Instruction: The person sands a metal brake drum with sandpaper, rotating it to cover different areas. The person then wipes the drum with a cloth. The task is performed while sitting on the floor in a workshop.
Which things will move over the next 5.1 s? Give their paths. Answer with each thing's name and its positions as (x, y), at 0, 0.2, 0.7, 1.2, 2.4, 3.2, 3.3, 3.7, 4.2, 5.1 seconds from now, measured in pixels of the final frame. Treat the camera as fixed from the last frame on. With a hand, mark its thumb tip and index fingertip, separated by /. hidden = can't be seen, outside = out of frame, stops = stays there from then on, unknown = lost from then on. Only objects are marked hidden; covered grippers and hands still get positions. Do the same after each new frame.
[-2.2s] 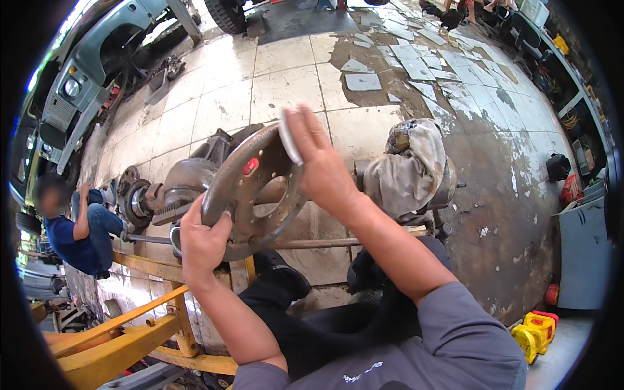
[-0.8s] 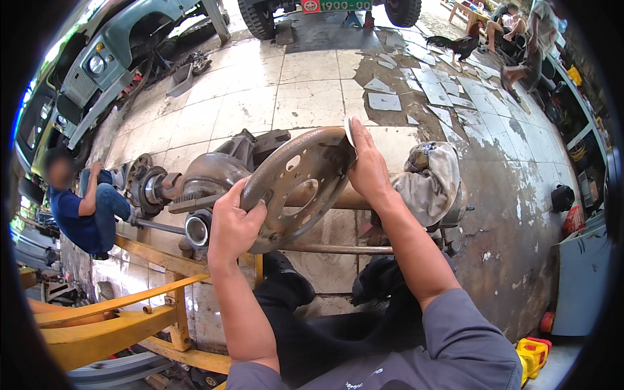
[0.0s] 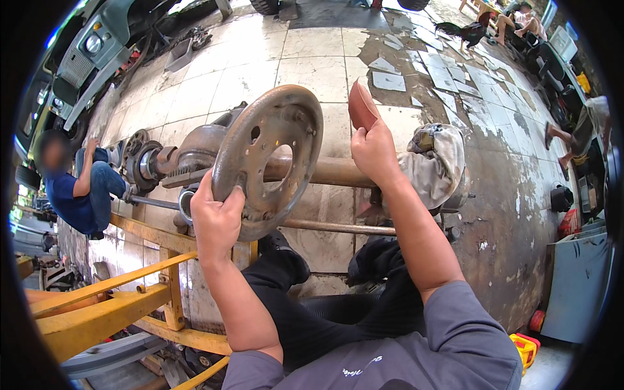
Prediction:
round metal brake drum plate: (270, 162) (266, 165) (255, 172) (260, 162) (252, 166) (249, 164) (256, 161) stops
red sandpaper with white backing: (361, 105) (348, 109) (260, 117) (304, 86) (238, 126) (282, 85) (327, 79) (290, 86) (251, 92) (298, 90)
left hand: (238, 187)/(234, 167) (238, 188)/(234, 168) (244, 187)/(240, 165) (241, 184)/(238, 161) (231, 179)/(230, 156) stops
right hand: (362, 137)/(358, 86) (350, 137)/(341, 87) (291, 125)/(259, 83) (307, 119)/(300, 73) (275, 119)/(235, 87) (305, 102)/(286, 65) (320, 104)/(318, 70) (275, 107)/(298, 79) (252, 107)/(261, 75) (296, 83)/(297, 82)

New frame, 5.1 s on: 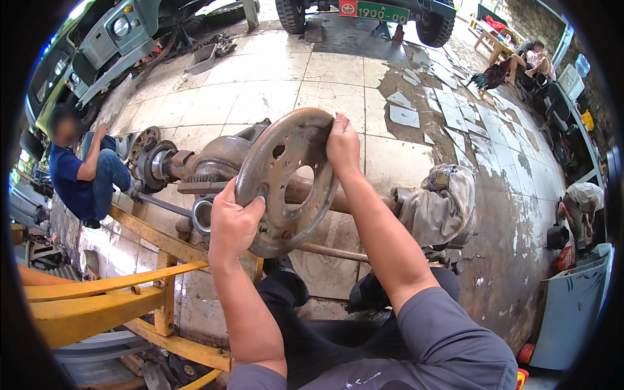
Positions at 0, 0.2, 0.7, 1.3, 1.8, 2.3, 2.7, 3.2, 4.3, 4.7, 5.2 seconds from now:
red sandpaper with white backing: (334, 119) (307, 106) (327, 109) (327, 106) (293, 115) (317, 100) (313, 105) (345, 113) (342, 118) (309, 106) (301, 112)
left hand: (264, 199)/(264, 176) (265, 199)/(264, 178) (263, 198)/(263, 178) (263, 199)/(262, 178) (266, 199)/(269, 177) (271, 201)/(273, 178) (276, 203)/(279, 182) (273, 200)/(275, 179) (267, 204)/(268, 184) stops
right hand: (335, 112)/(332, 110) (320, 116)/(318, 102) (335, 104)/(323, 111) (340, 98)/(321, 106) (306, 121)/(301, 99) (317, 108)/(310, 94) (314, 111)/(307, 107) (345, 101)/(332, 110) (342, 112)/(334, 115) (314, 125)/(315, 102) (314, 119)/(314, 100)

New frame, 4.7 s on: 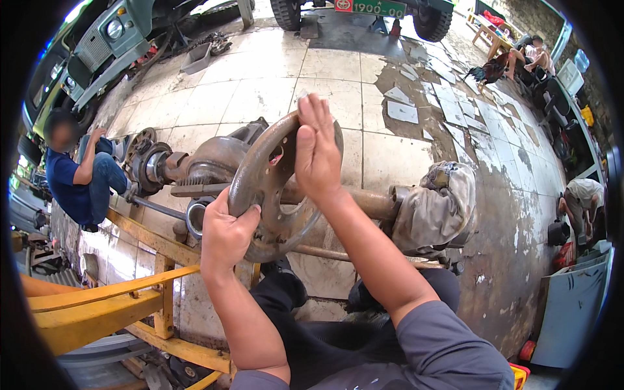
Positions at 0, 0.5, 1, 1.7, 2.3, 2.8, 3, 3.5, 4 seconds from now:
round metal brake drum plate: (283, 187) (282, 189) (286, 186) (280, 187) (278, 186) (305, 222) (319, 220) (335, 222) (331, 227)
red sandpaper with white backing: (301, 103) (294, 110) (345, 117) (306, 111) (404, 200) (418, 191) (418, 192) (398, 191) (315, 191)
left hand: (258, 206)/(259, 187) (257, 205)/(257, 185) (258, 201)/(258, 178) (257, 202)/(258, 181) (239, 193)/(242, 179) (280, 253)/(275, 240) (310, 258)/(300, 248) (328, 262)/(321, 258) (288, 246)/(278, 250)
right hand: (307, 123)/(308, 99) (307, 117)/(307, 96) (354, 108)/(342, 105) (308, 124)/(311, 104) (419, 185)/(400, 192) (438, 177)/(412, 188) (441, 174)/(420, 191) (424, 170)/(400, 171) (328, 206)/(316, 188)

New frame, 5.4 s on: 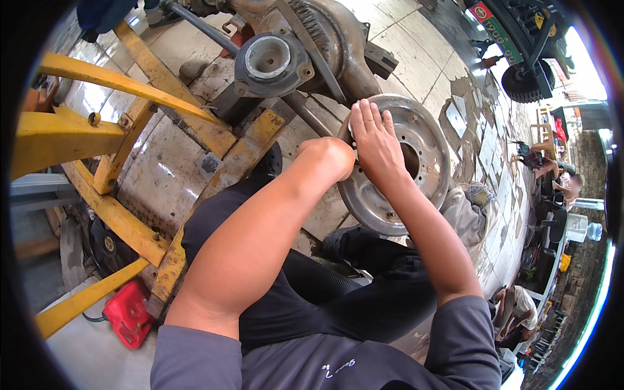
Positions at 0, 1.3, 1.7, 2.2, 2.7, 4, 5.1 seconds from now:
round metal brake drum plate: (395, 165) (404, 172) (414, 176) (421, 177) (415, 175) (409, 177) (410, 173)
red sandpaper with white backing: (354, 125) (379, 123) (367, 112) (340, 110) (339, 113) (343, 112) (329, 112)
left hand: (347, 173)/(332, 172) (366, 147)/(371, 111) (357, 127)/(377, 107) (345, 129)/(346, 100) (344, 128)/(340, 100) (347, 131)/(347, 104) (340, 131)/(333, 103)
right hand: (361, 140)/(360, 109) (426, 163)/(433, 128) (441, 182)/(448, 156) (437, 191)/(445, 162) (420, 198)/(426, 167) (399, 207)/(402, 178) (394, 206)/(396, 187)

